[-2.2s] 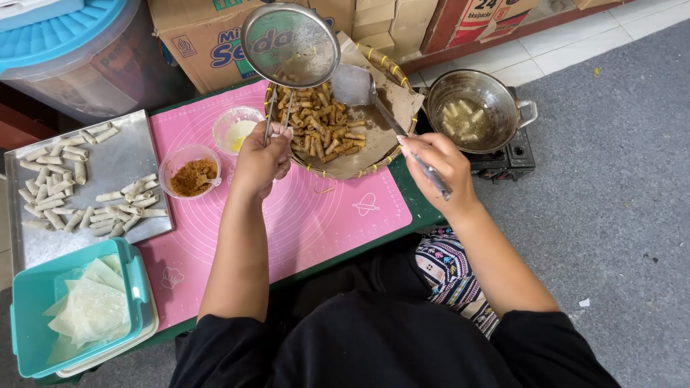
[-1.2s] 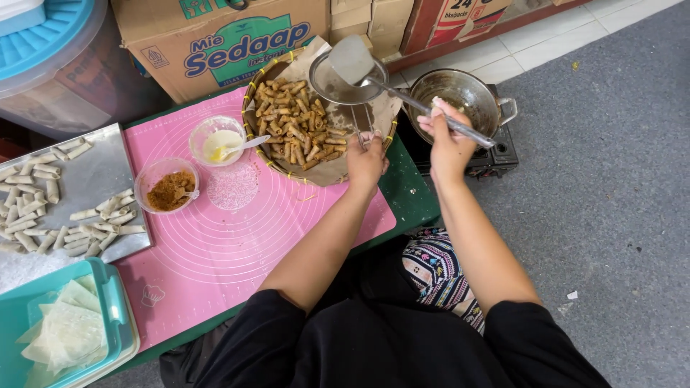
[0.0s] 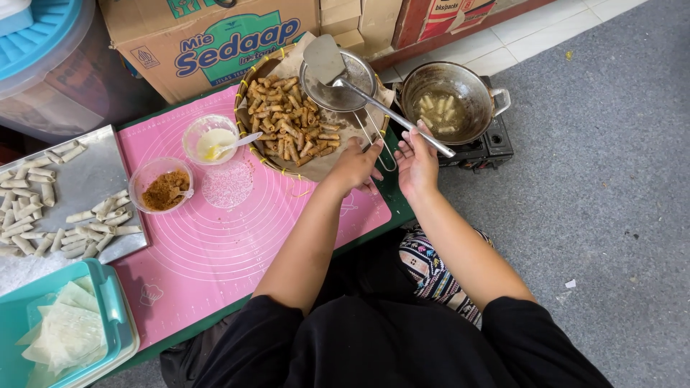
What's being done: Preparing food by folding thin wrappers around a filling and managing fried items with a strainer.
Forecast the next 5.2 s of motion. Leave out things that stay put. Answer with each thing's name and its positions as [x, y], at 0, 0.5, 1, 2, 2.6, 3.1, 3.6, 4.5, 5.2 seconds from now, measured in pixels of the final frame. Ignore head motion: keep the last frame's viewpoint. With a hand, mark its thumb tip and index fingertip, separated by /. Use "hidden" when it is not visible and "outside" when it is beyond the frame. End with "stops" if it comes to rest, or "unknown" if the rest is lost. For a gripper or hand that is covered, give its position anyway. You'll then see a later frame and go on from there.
pile of small uncooked white rolls: [41, 205] [41, 205] [41, 205] [79, 195] [74, 198] [40, 211] [48, 207] stops
stack of thin white wrappers: [70, 331] [70, 331] [70, 331] [70, 331] [70, 331] [70, 331] [70, 331] [43, 339] [1, 341]
left hand: [380, 141]/[363, 145] [340, 150]/[334, 148] [101, 282]/[118, 267] outside [3, 229]/[11, 218] outside outside outside outside
right hand: [413, 130]/[419, 124] [421, 182]/[466, 174] [194, 220]/[181, 193] [62, 162]/[44, 157] [48, 209]/[35, 197] outside [65, 317]/[47, 310] [31, 334]/[10, 325] [10, 348]/outside

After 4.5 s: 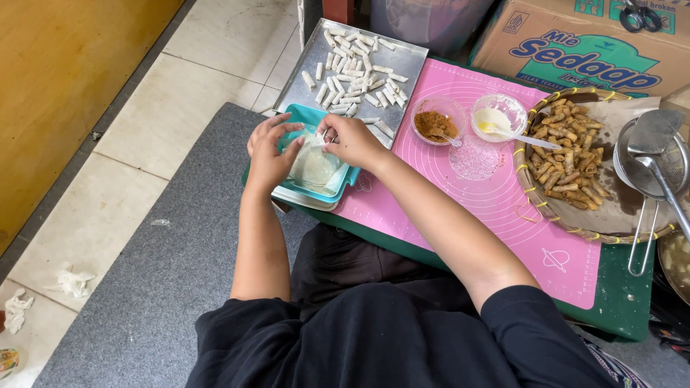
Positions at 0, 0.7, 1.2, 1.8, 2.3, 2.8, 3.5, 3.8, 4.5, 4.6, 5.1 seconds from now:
stack of thin white wrappers: [313, 156] [302, 137] [282, 127] [274, 132] [272, 139] [319, 158] stops
single triangular white wrapper: hidden hidden hidden [318, 149] [326, 141] [384, 126] [500, 178] [514, 181] [478, 204] [474, 206] [472, 198]
left hand: [302, 141]/[303, 128] [284, 130]/[283, 129] [259, 120]/[257, 118] [250, 124]/[251, 123] [249, 128]/[249, 128] [312, 137]/[300, 122] [481, 171]/[478, 167] [497, 160]/[490, 161] [473, 186]/[473, 176] [475, 184]/[474, 171] [433, 144]/[422, 131]
right hand: [325, 150]/[323, 134] [320, 149]/[320, 128] [315, 155]/[320, 141] [324, 151]/[325, 152] [331, 127]/[327, 126] [396, 109]/[395, 106] [525, 168]/[527, 158] [546, 181]/[547, 178] [493, 219]/[494, 211] [490, 216]/[492, 208] [484, 202]/[498, 192]

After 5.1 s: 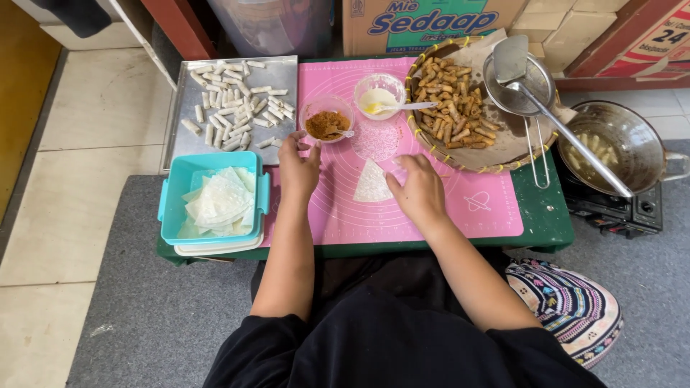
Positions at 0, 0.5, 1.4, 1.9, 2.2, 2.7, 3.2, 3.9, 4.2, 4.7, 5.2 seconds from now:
small clear plastic spoon: [342, 133] [346, 128] [343, 116] [349, 118] [352, 119] [380, 148] [396, 174] stops
left hand: [318, 144]/[305, 136] [320, 132]/[308, 127] [310, 138]/[303, 126] [309, 136]/[302, 126] [311, 134]/[305, 130] [349, 175]/[339, 172] [364, 189]/[361, 174] [364, 192]/[361, 175] [364, 192]/[361, 178] stops
right hand: [387, 179]/[395, 166] [346, 133]/[350, 128] [349, 119]/[347, 112] [361, 118]/[358, 110] [367, 120]/[362, 110] [394, 152]/[392, 142] [408, 177]/[409, 168] [408, 180]/[404, 172] [407, 180]/[403, 174] [406, 181]/[400, 182] [407, 182]/[403, 181]

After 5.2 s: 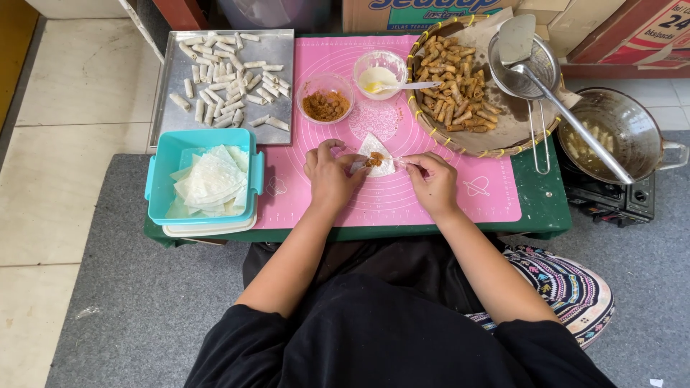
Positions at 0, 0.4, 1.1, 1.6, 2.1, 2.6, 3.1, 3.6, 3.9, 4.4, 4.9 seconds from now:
small clear plastic spoon: [392, 158] [392, 157] [393, 154] [392, 157] [350, 99] [333, 94] [333, 95] [330, 97] [332, 98] [335, 101] [369, 119]
left hand: [364, 173]/[361, 161] [364, 173]/[360, 163] [328, 112]/[318, 99] [341, 158]/[338, 147] [312, 124]/[296, 114] [308, 112]/[304, 116] [309, 114]/[305, 114] [309, 122]/[305, 119] [311, 123]/[308, 121] [312, 123]/[308, 122] [308, 128]/[300, 130]
right hand: [406, 163]/[402, 162] [408, 163]/[405, 161] [409, 160]/[405, 159] [407, 160]/[401, 162] [356, 102]/[357, 93] [343, 95]/[342, 89] [342, 97]/[341, 92] [339, 98]/[338, 92] [340, 100]/[339, 95] [351, 101]/[347, 92] [387, 126]/[385, 117]

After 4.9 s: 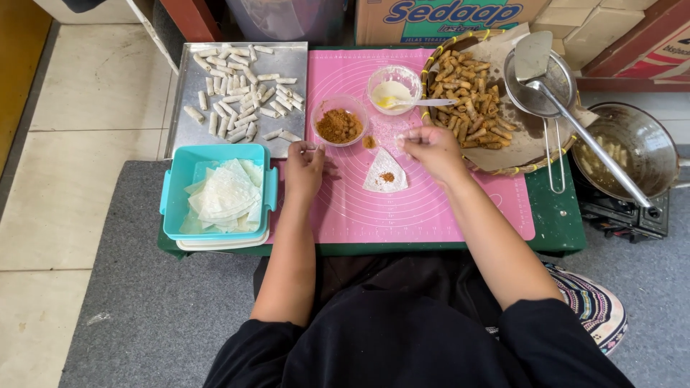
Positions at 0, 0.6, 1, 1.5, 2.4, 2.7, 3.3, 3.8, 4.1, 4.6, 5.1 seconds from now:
small clear plastic spoon: [386, 139] [407, 177] [406, 178] [400, 180] [406, 178] [410, 175] [405, 182] [363, 126] [362, 118] stops
pastry brush with yellow tip: [417, 102] [417, 102] [417, 102] [417, 102] [417, 102] [417, 102] [417, 102] [417, 102] [417, 102] [418, 84] [423, 83]
left hand: [325, 146]/[316, 147] [368, 192]/[365, 183] [369, 192]/[364, 184] [369, 191]/[364, 183] [369, 190]/[364, 183] [369, 190]/[364, 183] [370, 189]/[363, 183] [368, 189]/[361, 183] [372, 151]/[362, 145] [394, 116]/[386, 52] [392, 123]/[390, 59]
right hand: [405, 146]/[402, 137] [422, 178]/[417, 176] [422, 178]/[415, 182] [412, 180]/[407, 187] [421, 179]/[416, 181] [426, 180]/[422, 177] [416, 187]/[412, 179] [375, 132]/[375, 116] [433, 97]/[456, 77] [412, 77]/[415, 69] [432, 87]/[424, 84]

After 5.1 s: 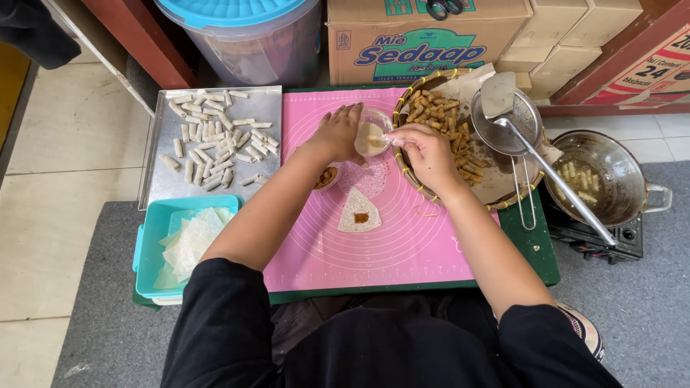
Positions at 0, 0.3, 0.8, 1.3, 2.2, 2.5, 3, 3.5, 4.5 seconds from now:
pastry brush with yellow tip: [387, 138] [386, 138] [401, 132] [409, 126] [408, 138] [414, 134] [418, 129] [398, 176] [391, 193]
left hand: [364, 167]/[359, 106] [367, 163]/[361, 106] [366, 161]/[359, 106] [364, 162]/[353, 109] [364, 162]/[352, 108] [365, 163]/[353, 109] [364, 163]/[339, 100] [341, 214]/[343, 202] [343, 234]/[343, 219]
right hand: [397, 140]/[388, 138] [394, 140]/[387, 139] [419, 125]/[410, 118] [430, 118]/[425, 106] [435, 130]/[431, 118] [441, 127]/[438, 112] [450, 123]/[450, 114] [434, 170]/[432, 161] [420, 190]/[419, 180]

